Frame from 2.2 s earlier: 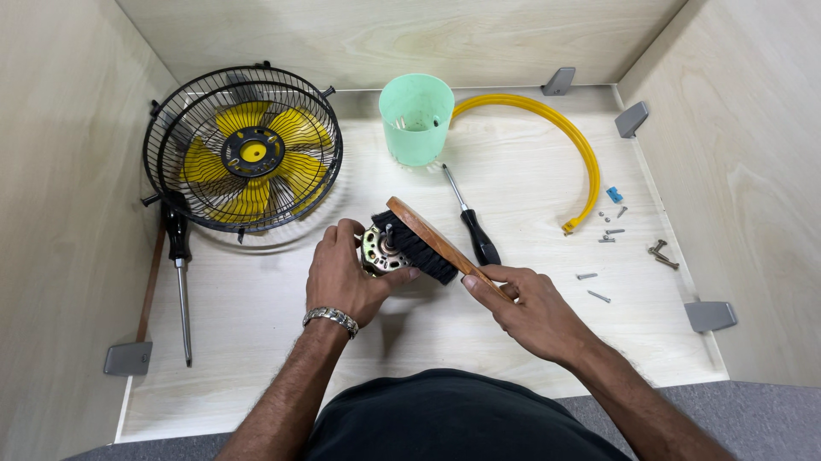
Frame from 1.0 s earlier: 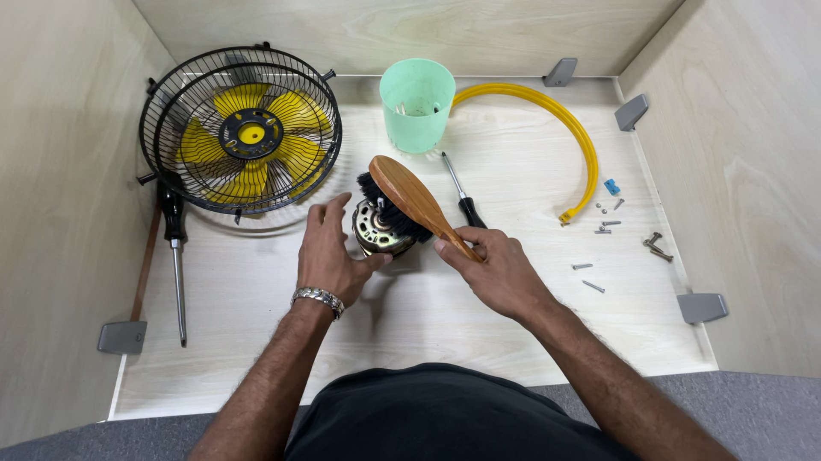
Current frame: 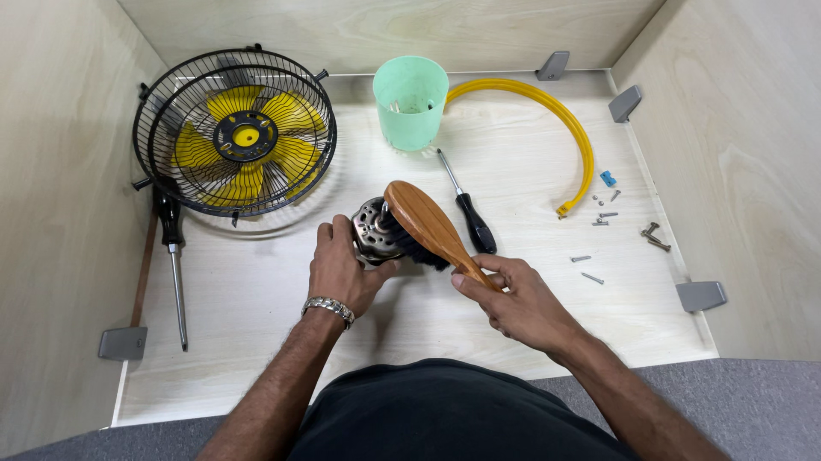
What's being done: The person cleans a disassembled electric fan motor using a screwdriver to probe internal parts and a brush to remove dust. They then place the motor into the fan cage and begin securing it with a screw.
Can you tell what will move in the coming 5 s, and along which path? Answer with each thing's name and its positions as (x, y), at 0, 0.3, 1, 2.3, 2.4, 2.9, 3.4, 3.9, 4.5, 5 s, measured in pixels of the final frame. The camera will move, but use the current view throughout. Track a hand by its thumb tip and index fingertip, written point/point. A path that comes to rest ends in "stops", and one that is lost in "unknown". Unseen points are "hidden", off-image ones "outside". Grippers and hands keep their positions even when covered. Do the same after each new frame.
wooden brush with black bristles: (434, 234) (419, 217) (536, 217) (545, 220) stops
black wire fan guard with mounting plate: (245, 136) (245, 136) (245, 136) (243, 148) (241, 145) (307, 147) (378, 209) (386, 228) (386, 236) (386, 238)
left hand: (395, 268)/(354, 236) (392, 269)/(347, 238) (398, 260)/(357, 213) (242, 210)/(258, 214) (240, 214)/(254, 220) (260, 246)/(280, 258) (307, 286)/(307, 311) (325, 303)/(335, 319) (303, 269)/(293, 259) (294, 251)/(299, 245)
right hand: (459, 281)/(459, 284) (444, 259)/(449, 270) (544, 259)/(537, 275) (389, 269)/(423, 201) (392, 270)/(428, 204) (462, 204)/(429, 207) (452, 249)/(438, 251) (445, 275)/(442, 278) (464, 266)/(457, 281) (467, 262)/(459, 281)

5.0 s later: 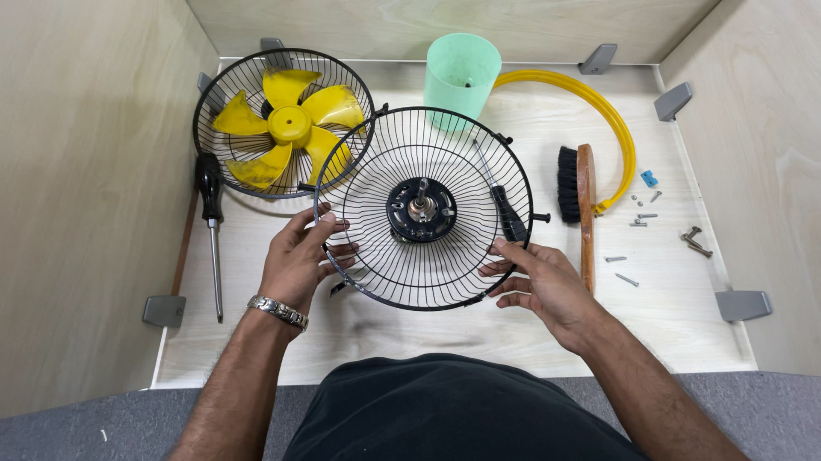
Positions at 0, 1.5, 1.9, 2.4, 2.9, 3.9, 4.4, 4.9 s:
left hand: (329, 218)/(332, 214) (328, 180)/(338, 197) (325, 177)/(337, 194) (365, 218)/(343, 210) (371, 224)/(339, 213) (372, 223)/(339, 213) (375, 223)/(340, 215) (374, 226)/(343, 221)
right hand: (499, 240)/(489, 259) (505, 239)/(493, 256) (502, 235)/(491, 253) (503, 236)/(492, 253) (502, 231)/(494, 252) (503, 229)/(491, 244) (510, 224)/(498, 240) (510, 223)/(496, 238)

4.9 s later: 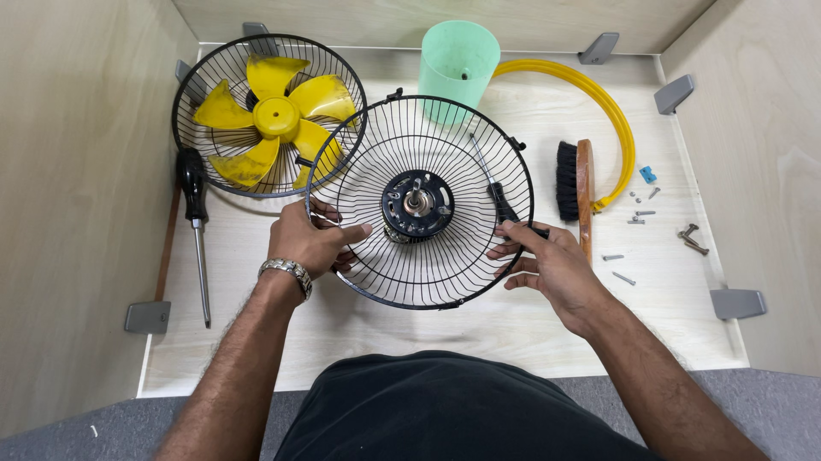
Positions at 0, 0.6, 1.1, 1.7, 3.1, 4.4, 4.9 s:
long silver screw: (623, 278) (623, 278) (623, 278) (623, 278) (623, 278) (612, 184) (501, 177)
long silver screw: (645, 213) (645, 213) (645, 213) (645, 213) (667, 221) hidden (671, 204)
left hand: (368, 228)/(336, 223) (368, 227)/(334, 221) (369, 226)/(337, 219) (368, 219)/(342, 220) (369, 263)/(362, 266) (360, 275)/(364, 271) (294, 220)/(293, 230)
right hand: (508, 224)/(494, 240) (509, 221)/(496, 236) (512, 222)/(504, 240) (561, 222)/(543, 238) (671, 216)/(673, 212) (653, 179)/(628, 179) (546, 171)/(530, 179)

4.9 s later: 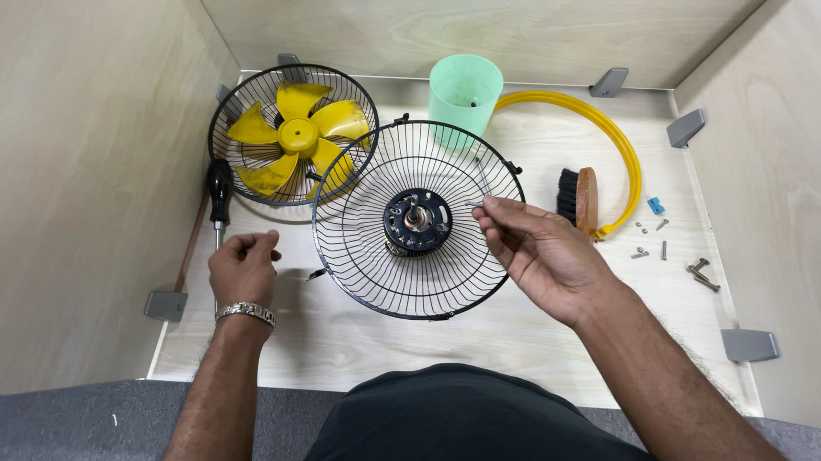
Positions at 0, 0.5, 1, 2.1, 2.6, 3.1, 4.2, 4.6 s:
black wire fan guard with mounting plate: (417, 220) (417, 220) (417, 220) (417, 220) (417, 220) (417, 220) (394, 217) (389, 216)
long silver screw: (476, 206) (413, 211) hidden hidden hidden hidden hidden hidden
left hand: (274, 229)/(273, 239) (388, 201)/(390, 199) (365, 196)/(367, 191) (366, 204)/(369, 202) (368, 209)/(373, 202) (365, 203)/(366, 192) (370, 206)/(373, 195) (366, 202)/(367, 192)
right hand: (496, 200)/(483, 206) (421, 200)/(407, 207) (392, 210)/(416, 184) (383, 224)/(394, 215) (383, 219)/(395, 212) (382, 214)/(393, 209) (379, 222)/(388, 197) (373, 222)/(385, 195)

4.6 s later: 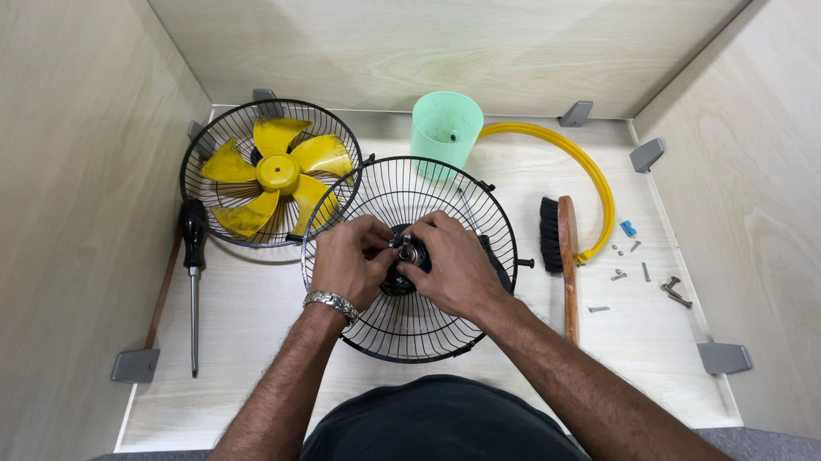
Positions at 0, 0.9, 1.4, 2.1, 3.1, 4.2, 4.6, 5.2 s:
left hand: (389, 248)/(389, 238) (391, 243)/(375, 215) (401, 268)/(378, 235) (408, 303)/(379, 242) (402, 301)/(377, 236) (401, 299)/(372, 250) (404, 297)/(368, 244) (403, 298)/(366, 237)
right hand: (400, 270)/(408, 240) (390, 239)/(396, 234) (390, 237)/(392, 232) (398, 238)/(393, 231) (400, 245)/(391, 234) (375, 246)/(385, 238) (368, 251)/(386, 245) (382, 251)/(387, 247)

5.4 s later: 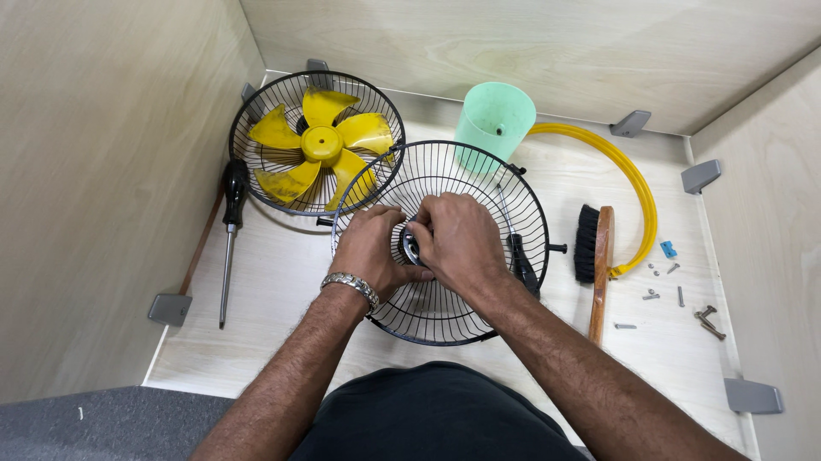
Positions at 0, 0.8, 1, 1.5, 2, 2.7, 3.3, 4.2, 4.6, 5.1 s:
left hand: (429, 283)/(402, 221) (428, 280)/(404, 219) (423, 282)/(403, 220) (387, 249)/(393, 227) (383, 251)/(394, 242) (392, 215)/(385, 210) (425, 284)/(393, 223) (421, 281)/(392, 231) stops
right hand: (413, 230)/(424, 231) (414, 249)/(423, 240) (414, 250)/(421, 242) (419, 247)/(421, 242) (417, 249)/(421, 243) (406, 239)/(412, 234) (419, 224)/(420, 218) (426, 234)/(421, 229) (421, 238)/(416, 233) (425, 232)/(416, 233)

